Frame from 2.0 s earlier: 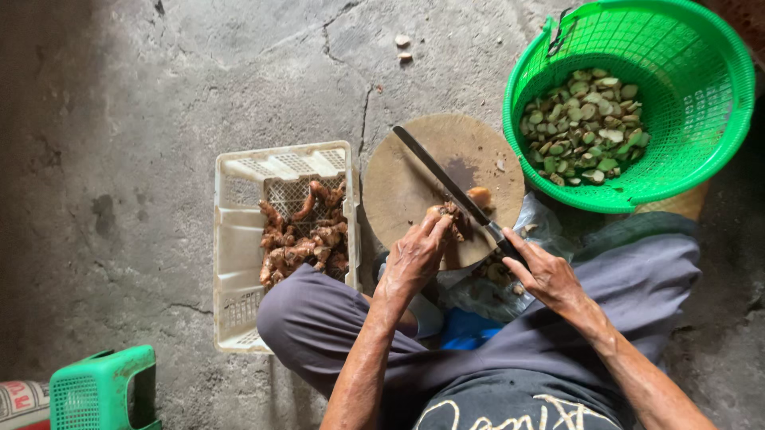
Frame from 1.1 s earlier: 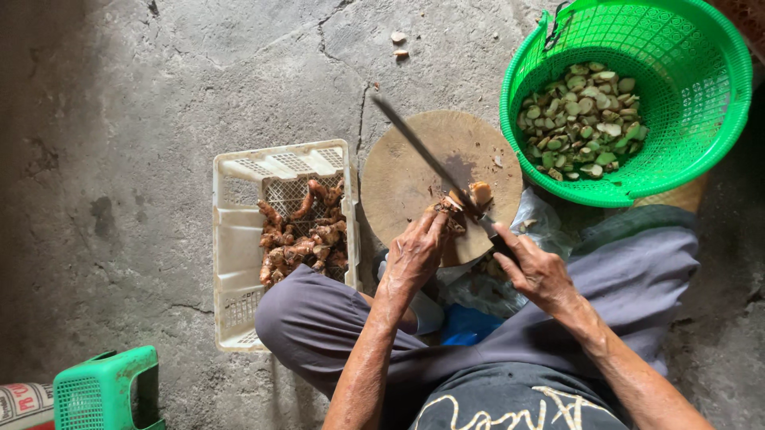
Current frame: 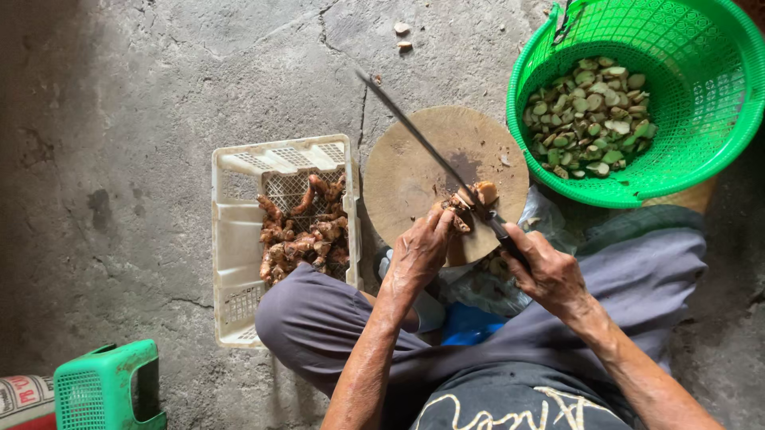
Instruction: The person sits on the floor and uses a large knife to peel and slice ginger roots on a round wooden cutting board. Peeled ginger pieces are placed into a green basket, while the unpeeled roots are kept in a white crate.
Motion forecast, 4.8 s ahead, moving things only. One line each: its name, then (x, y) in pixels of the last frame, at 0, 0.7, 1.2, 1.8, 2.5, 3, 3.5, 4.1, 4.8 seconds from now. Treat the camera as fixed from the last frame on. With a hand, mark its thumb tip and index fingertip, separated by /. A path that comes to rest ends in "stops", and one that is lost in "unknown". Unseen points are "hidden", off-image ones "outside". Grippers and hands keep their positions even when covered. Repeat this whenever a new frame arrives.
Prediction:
large knife with black handle: (445, 166) (449, 191) (444, 190) (441, 196) (548, 161) (444, 194) (451, 161) (445, 177) (450, 191)
knobbly ginger root: (457, 214) (453, 219) (448, 221) (443, 225) (443, 215) stops
left hand: (442, 234)/(449, 211) (440, 239)/(448, 213) (438, 239)/(443, 216) (440, 242)/(437, 220) (433, 236)/(429, 213) stops
right hand: (508, 256)/(510, 224) (500, 260)/(498, 225) (496, 266)/(494, 231) (489, 268)/(486, 232) (579, 247)/(596, 207) (498, 261)/(495, 226) (502, 250)/(506, 214) (501, 260)/(501, 225) (497, 259)/(496, 223)

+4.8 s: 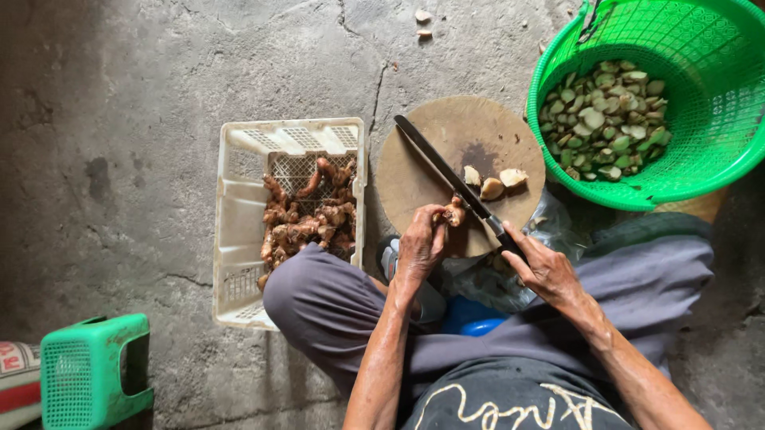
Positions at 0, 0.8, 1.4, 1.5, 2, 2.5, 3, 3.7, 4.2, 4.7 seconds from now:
large knife with black handle: (460, 188) (472, 187) (460, 195) (453, 187) (452, 194) (512, 172) (539, 178) (545, 197) (522, 191) (445, 175)
knobbly ginger root: (453, 213) (453, 215) (453, 216) (453, 215) (438, 219) (422, 208) (436, 209) (436, 209) (444, 196) (439, 199)
left hand: (441, 226)/(441, 212) (438, 227)/(436, 211) (442, 229)/(440, 214) (442, 228)/(439, 215) (425, 227)/(425, 213) (462, 206)/(461, 194) (466, 216)/(464, 210) (404, 222)/(399, 218) (443, 210)/(416, 191) (434, 203)/(419, 189)
right hand: (504, 258)/(506, 221) (520, 265)/(524, 226) (506, 263)/(506, 226) (507, 266)/(508, 229) (500, 267)/(498, 232) (548, 263)/(563, 223) (571, 270)/(590, 229) (583, 282)/(594, 245) (562, 275)/(575, 238) (500, 260)/(505, 227)

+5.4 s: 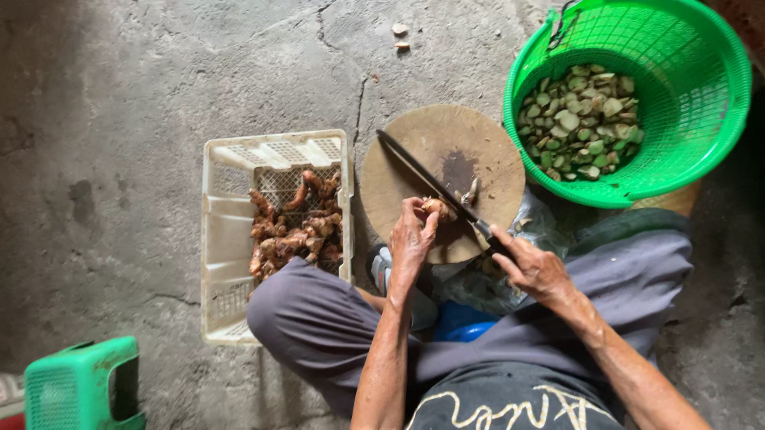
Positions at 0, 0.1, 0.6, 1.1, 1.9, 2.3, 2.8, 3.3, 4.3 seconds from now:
large knife with black handle: (445, 193) (450, 187) (442, 192) (445, 194) (451, 192) (465, 189) (492, 200) (473, 181) (457, 180)
knobbly ginger root: (433, 209) (433, 209) (437, 216) (437, 214) (441, 207) (444, 204) (449, 211) (447, 201) (443, 200)
left hand: (435, 209)/(419, 199) (436, 214)/(419, 204) (440, 228)/(428, 220) (430, 225)/(419, 214) (442, 221)/(431, 214) (438, 223)/(426, 212) (444, 231)/(435, 202) (449, 220)/(433, 193) (445, 214)/(432, 194)
right hand: (494, 259)/(493, 222) (496, 254)/(497, 218) (494, 265)/(492, 232) (495, 256)/(494, 220) (502, 263)/(498, 228) (519, 268)/(522, 231) (544, 272)/(547, 235) (518, 262)/(526, 223) (500, 246)/(501, 211)

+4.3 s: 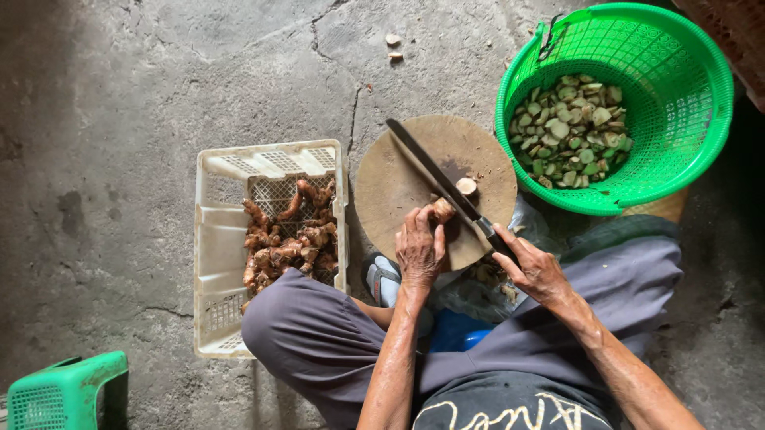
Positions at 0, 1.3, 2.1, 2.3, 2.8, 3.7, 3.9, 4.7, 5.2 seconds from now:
large knife with black handle: (453, 191) (451, 172) (437, 189) (436, 201) (436, 204) (437, 216) (443, 236) (445, 205) (573, 176)
left hand: (441, 225)/(429, 205) (435, 222)/(426, 210) (440, 222)/(432, 215) (441, 222)/(433, 214) (442, 221)/(436, 217) (406, 216)/(408, 214) (379, 217)/(385, 214) (407, 221)/(403, 218) (430, 217)/(427, 214)
right hand: (496, 257)/(497, 222) (501, 260)/(507, 222) (486, 265)/(486, 232) (482, 267)/(480, 232) (482, 270)/(479, 237) (494, 291)/(490, 256) (505, 308)/(502, 271) (488, 271)/(488, 238) (579, 250)/(600, 216)

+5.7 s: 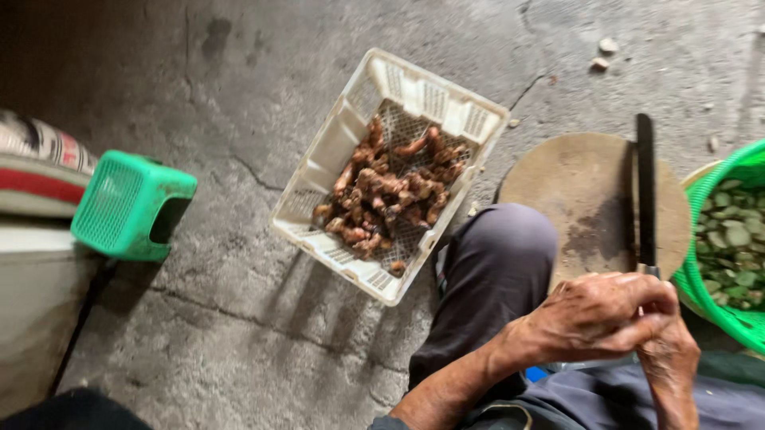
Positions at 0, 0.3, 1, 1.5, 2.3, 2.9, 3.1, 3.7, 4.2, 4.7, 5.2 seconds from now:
large knife with black handle: (647, 227) (652, 227) (660, 234) (681, 243) (665, 235) (662, 252) (628, 265) (592, 237) (636, 224) (590, 246) (620, 230)
branched ginger root: hidden (341, 171) (351, 179) (415, 173) (580, 221) (596, 250) (598, 250) (601, 243) (582, 249) (588, 250) (589, 247)
left hand: (662, 316)/(658, 304) (422, 195)/(428, 193) (376, 189)/(376, 178) (402, 161)/(421, 166) (569, 226)/(558, 204) (573, 261)/(566, 226) (574, 267)/(570, 235) (579, 271)/(574, 237) (570, 273)/(558, 239) (585, 272)/(571, 238) (582, 268)/(567, 233)
right hand: (635, 311)/(657, 297) (638, 313)/(674, 298) (638, 317)/(677, 303) (655, 321)/(693, 308) (641, 314)/(683, 290) (642, 335)/(686, 308) (626, 357)/(665, 325) (592, 333)/(617, 302) (630, 335)/(672, 304) (590, 331)/(623, 301) (613, 334)/(655, 303)

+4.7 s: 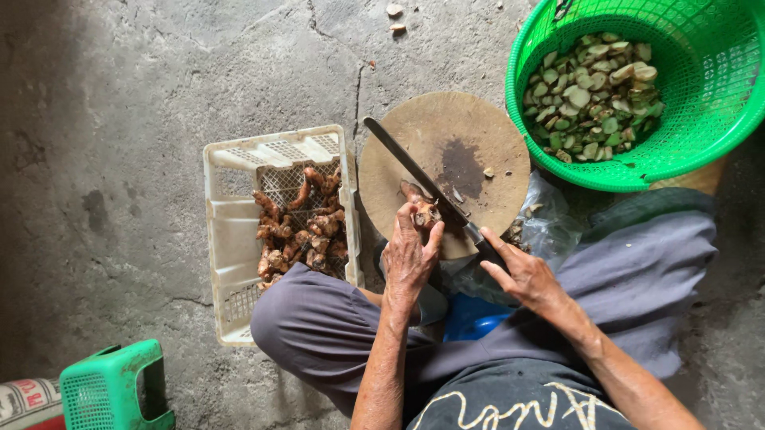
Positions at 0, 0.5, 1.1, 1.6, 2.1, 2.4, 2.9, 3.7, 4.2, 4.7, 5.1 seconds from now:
large knife with black handle: (439, 196) (438, 174) (452, 182) (433, 187) (434, 181) (443, 188) (511, 150) (471, 183) (466, 160) (455, 180) (450, 177)
branched ginger root: (421, 208) (423, 203) (419, 213) (421, 211) (421, 213) (410, 207) (390, 194) (400, 186) (448, 212) (432, 212) (439, 212)
left hand: (440, 222)/(412, 203) (437, 220)/(409, 200) (432, 235)/(407, 216) (436, 238)/(408, 217) (432, 237)/(407, 217) (400, 226)/(394, 212) (458, 201)/(449, 169) (405, 215)/(392, 185) (435, 210)/(433, 203) (419, 210)/(419, 206) (429, 208)/(426, 207)
right hand: (485, 265)/(487, 226) (492, 260)/(496, 218) (499, 257)/(500, 217) (488, 263)/(484, 226) (488, 263)/(487, 227) (493, 257)/(492, 219) (545, 243)/(563, 198) (515, 257)/(523, 217) (511, 252)/(523, 211) (499, 253)/(502, 214) (497, 248)/(499, 209)

